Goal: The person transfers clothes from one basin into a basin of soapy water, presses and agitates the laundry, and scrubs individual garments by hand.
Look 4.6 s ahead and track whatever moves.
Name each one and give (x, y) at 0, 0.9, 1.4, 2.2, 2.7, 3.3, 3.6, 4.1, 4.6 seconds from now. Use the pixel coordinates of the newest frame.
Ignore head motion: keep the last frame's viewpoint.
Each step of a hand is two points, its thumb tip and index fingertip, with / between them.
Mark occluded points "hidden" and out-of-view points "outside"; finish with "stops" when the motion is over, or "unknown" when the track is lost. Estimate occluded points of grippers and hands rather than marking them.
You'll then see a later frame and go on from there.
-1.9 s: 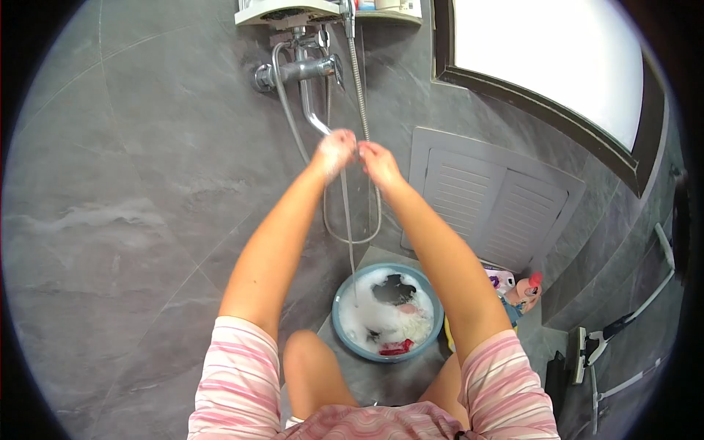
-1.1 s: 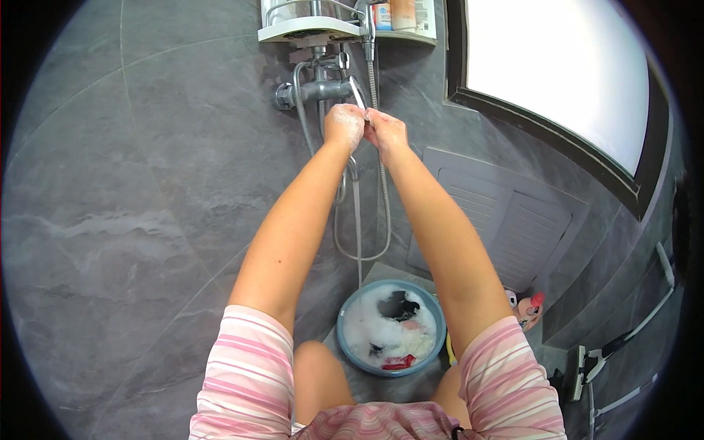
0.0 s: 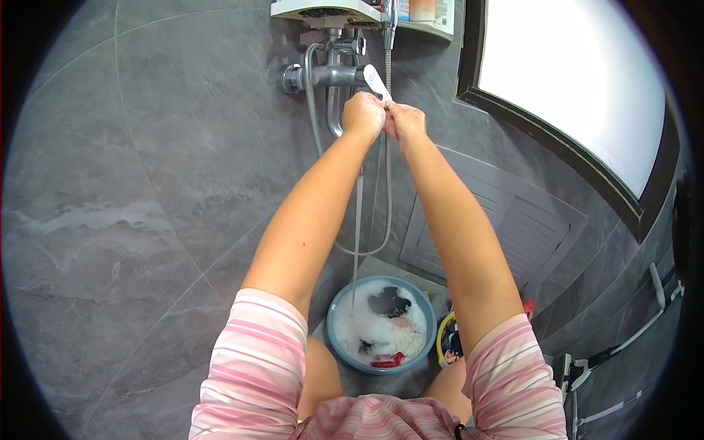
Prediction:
navy blue garment: (454, 335) (454, 335) (454, 335) (486, 330) (487, 318) (417, 329) (373, 325) (382, 328) (395, 329)
left hand: (384, 103)/(377, 111) (393, 135)/(395, 142) (385, 291)/(384, 287) (469, 339)/(465, 339) (435, 306)/(447, 314) (365, 326)/(367, 330) (320, 321)/(320, 323) (369, 350)/(366, 334) (396, 326)/(394, 322)
right hand: (386, 102)/(382, 108) (403, 134)/(398, 138) (402, 288)/(400, 286) (472, 342)/(490, 350) (444, 316)/(441, 316) (376, 350)/(375, 351) (348, 339)/(341, 337) (386, 352)/(391, 334) (426, 335)/(431, 331)

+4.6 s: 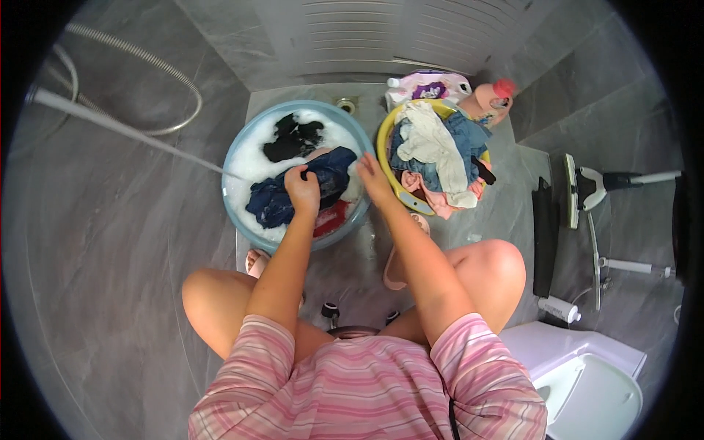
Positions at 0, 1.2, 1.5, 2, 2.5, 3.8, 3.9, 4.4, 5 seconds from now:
navy blue garment: (299, 187) (294, 191) (294, 191) (294, 191) (294, 191) (294, 198) (296, 199) (280, 200) (280, 199)
white garment: (433, 148) (429, 138) (426, 133) (414, 110) (316, 142) (290, 166) (289, 166) (300, 160) (288, 159)
blue denim jeans: (466, 140) (466, 140) (466, 140) (466, 140) (466, 140) (466, 140) (466, 140) (466, 140) (431, 147)
left hand: (308, 172)/(304, 167) (425, 170)/(415, 160) (419, 142)/(414, 133) (402, 92)/(405, 86) (252, 198)/(264, 175) (281, 191)/(270, 181) (285, 191)/(273, 179) (312, 204)/(301, 179) (391, 194)/(379, 160)
right hand: (357, 165)/(365, 153) (438, 161)/(448, 177) (444, 158)/(439, 164) (450, 124)/(408, 114) (393, 63)/(365, 55) (307, 166)/(316, 148) (308, 174)/(308, 152) (316, 198)/(310, 174) (447, 194)/(443, 153)

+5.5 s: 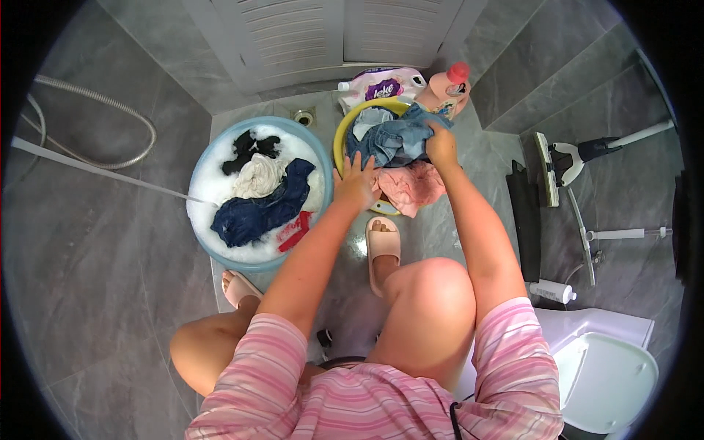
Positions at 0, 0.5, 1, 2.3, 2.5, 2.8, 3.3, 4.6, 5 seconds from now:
blue denim jeans: (396, 137) (363, 98) (288, 68) (267, 152) (229, 160) (242, 135) (218, 139) (288, 180) (275, 182)
left hand: (378, 193)/(370, 157) (326, 185)/(293, 120) (325, 168)/(284, 131) (190, 138)/(182, 126) (167, 141)/(158, 129) (149, 138)/(154, 117) (144, 153)/(161, 127) (274, 187)/(272, 170) (250, 205)/(224, 191)
right hand: (432, 140)/(424, 124) (404, 67)/(392, 43) outside (338, 130)/(335, 106) (286, 171)/(291, 107) (255, 183)/(250, 139) (254, 139)/(250, 134) (391, 116)/(386, 117) (410, 122)/(402, 121)

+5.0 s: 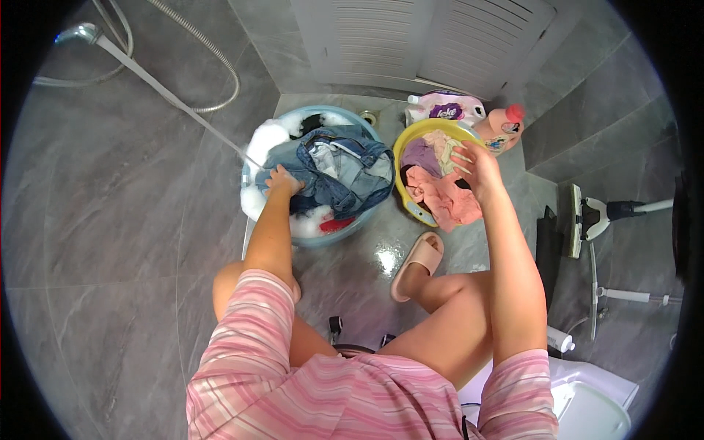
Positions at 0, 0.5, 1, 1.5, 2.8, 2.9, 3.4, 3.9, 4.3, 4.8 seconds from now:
blue denim jeans: (333, 168) (338, 170) (343, 162) (350, 154) (342, 146) stops
salmon pink garment: (443, 197) (443, 197) (443, 197) (443, 197) (443, 197) (443, 197) (460, 197) (456, 192) (455, 120) (323, 151)
left hand: (306, 182)/(284, 163) (309, 192)/(279, 178) (318, 203)/(309, 203) (326, 202)/(317, 196) (317, 153)/(297, 146) (336, 144)/(316, 131) (437, 184)/(435, 157) (425, 200)/(426, 176) (411, 184)/(393, 136) (326, 159)/(323, 142)
right hand: (471, 147)/(463, 144) (378, 142)/(376, 141) (366, 137)/(365, 136) (387, 138)/(384, 137) (419, 143)/(416, 143) (439, 152)/(436, 153) (447, 194)/(465, 178) (448, 207)/(454, 202) (453, 113)/(462, 106) (366, 132)/(363, 120)

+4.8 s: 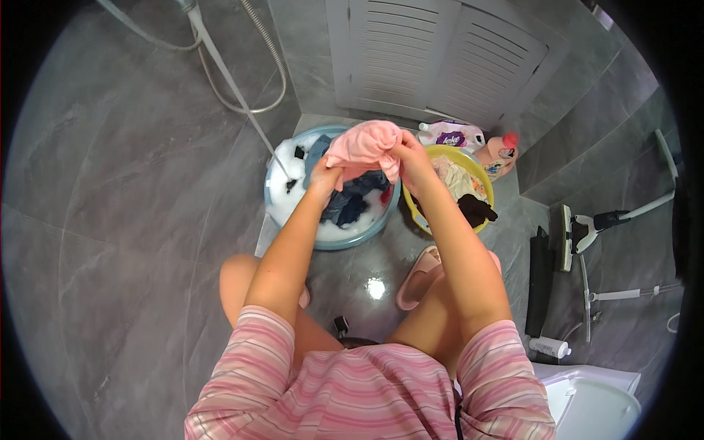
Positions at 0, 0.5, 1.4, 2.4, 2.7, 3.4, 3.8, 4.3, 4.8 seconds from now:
salmon pink garment: (364, 148) (341, 204) (358, 199) (358, 199) (358, 199) (358, 199) (358, 199) (358, 199) hidden
dark maroon garment: (473, 210) (473, 210) (460, 197) (455, 144) (427, 121) (332, 184) stops
lilac garment: (425, 180) (425, 180) (425, 180) hidden hidden (394, 173) (395, 173) (391, 184) (391, 184)
left hand: (345, 168)/(343, 154) (316, 198)/(300, 185) (422, 185)/(410, 180) (416, 163)/(421, 163) (374, 137)/(380, 137) (327, 197)/(312, 176) (351, 213)/(341, 183) (346, 221)/(337, 189) (345, 223)/(338, 193)
right hand: (388, 143)/(386, 133) (376, 185)/(387, 168) (460, 200)/(485, 208) (452, 157)/(449, 149) (433, 133)/(424, 118) (396, 189)/(420, 199) (390, 198)/(396, 192) (358, 208)/(369, 180) (359, 213)/(370, 193)

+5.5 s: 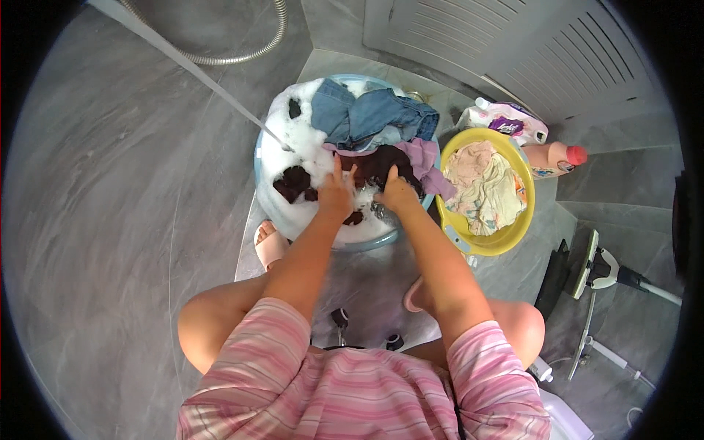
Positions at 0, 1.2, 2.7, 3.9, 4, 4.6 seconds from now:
dark maroon garment: (363, 178) (354, 196) (358, 169) (377, 148) (377, 146) (371, 141)
lilac garment: (426, 166) (426, 166) (407, 171) (391, 169) (387, 169) (373, 173)
left hand: (349, 190)/(351, 166) (364, 184)/(359, 134) (344, 216)/(328, 167) (374, 192)/(365, 150) (367, 188)/(370, 149) (365, 177)/(373, 146)
right hand: (376, 189)/(394, 180) (364, 166)/(372, 130) (366, 209)/(356, 175) (404, 178)/(395, 151) (396, 175)/(390, 150) (392, 169)/(398, 157)

